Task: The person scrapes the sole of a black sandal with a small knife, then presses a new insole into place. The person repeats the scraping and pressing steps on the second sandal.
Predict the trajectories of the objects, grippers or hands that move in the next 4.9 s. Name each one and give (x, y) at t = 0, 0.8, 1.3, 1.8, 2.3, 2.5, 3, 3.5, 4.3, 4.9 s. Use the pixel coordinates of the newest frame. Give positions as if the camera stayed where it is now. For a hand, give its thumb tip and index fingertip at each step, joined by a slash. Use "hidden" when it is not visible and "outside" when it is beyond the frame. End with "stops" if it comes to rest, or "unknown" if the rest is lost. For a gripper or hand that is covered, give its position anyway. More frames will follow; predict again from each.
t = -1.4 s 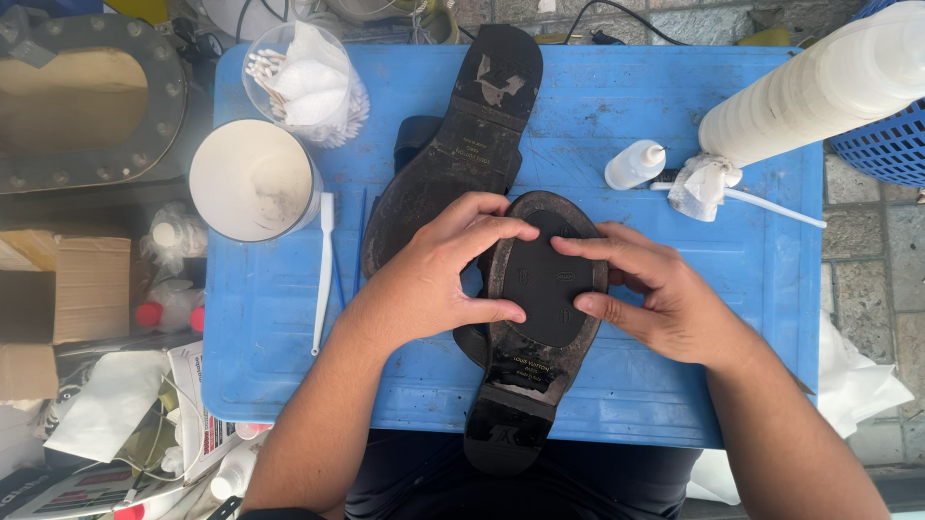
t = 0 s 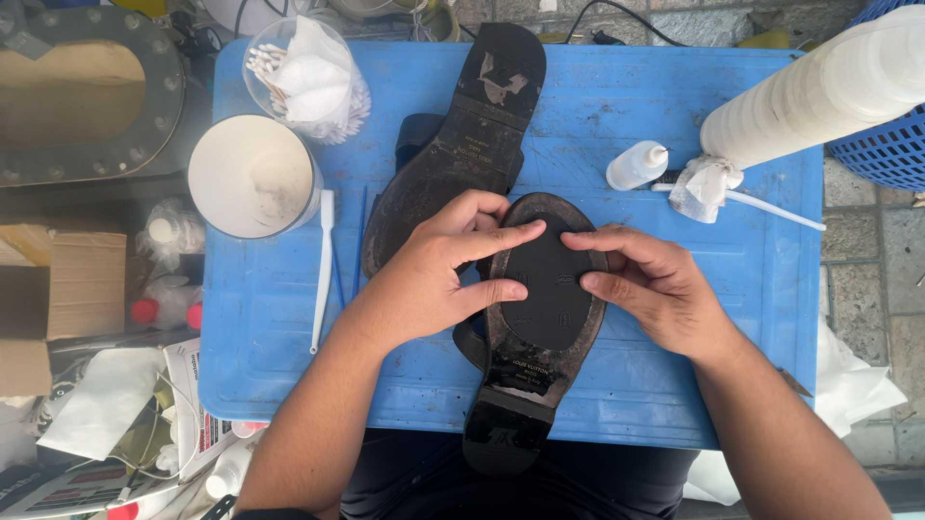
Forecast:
left hand: (524, 308)/(548, 231) (526, 335)/(552, 226) (528, 333)/(551, 219) (536, 294)/(551, 219) (537, 268)/(549, 215) (537, 275)/(522, 216) (518, 309)/(522, 241) (520, 322)/(532, 230) (520, 332)/(534, 230) (522, 332)/(534, 234)
right hand: (589, 284)/(569, 246) (575, 274)/(592, 196) (579, 274)/(583, 212) (589, 260)/(572, 235) (544, 313)/(570, 220) (543, 318)/(592, 208) (539, 319)/(546, 248) (541, 341)/(545, 238) (560, 345)/(552, 237) (580, 294)/(580, 197)

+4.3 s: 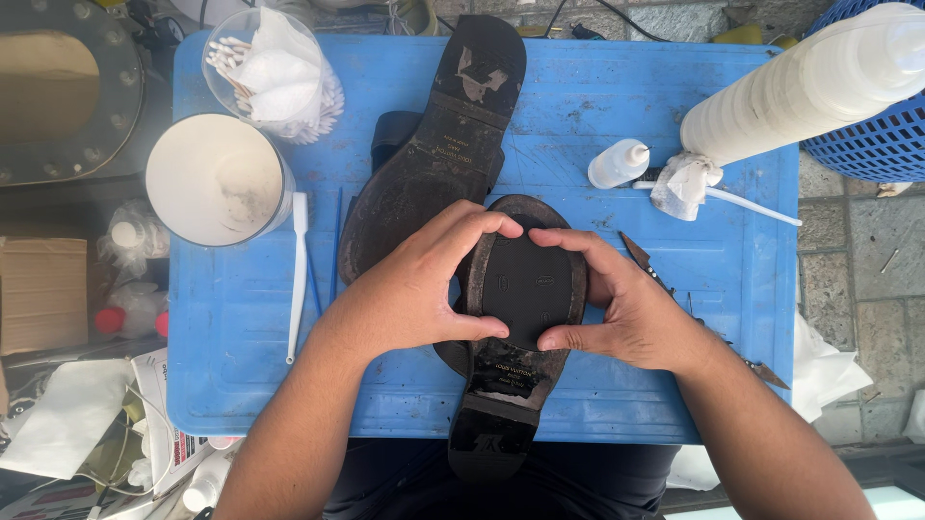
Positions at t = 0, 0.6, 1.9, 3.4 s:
black oval sole pad: (529, 283) (528, 283) (523, 290) (305, 318)
left hand: (504, 336)/(517, 231) (506, 336)/(517, 235) (493, 280)/(513, 234) (308, 280)/(309, 269)
right hand: (545, 347)/(535, 237) (564, 295)/(563, 196) (561, 296)/(552, 211) (566, 312)/(562, 213)

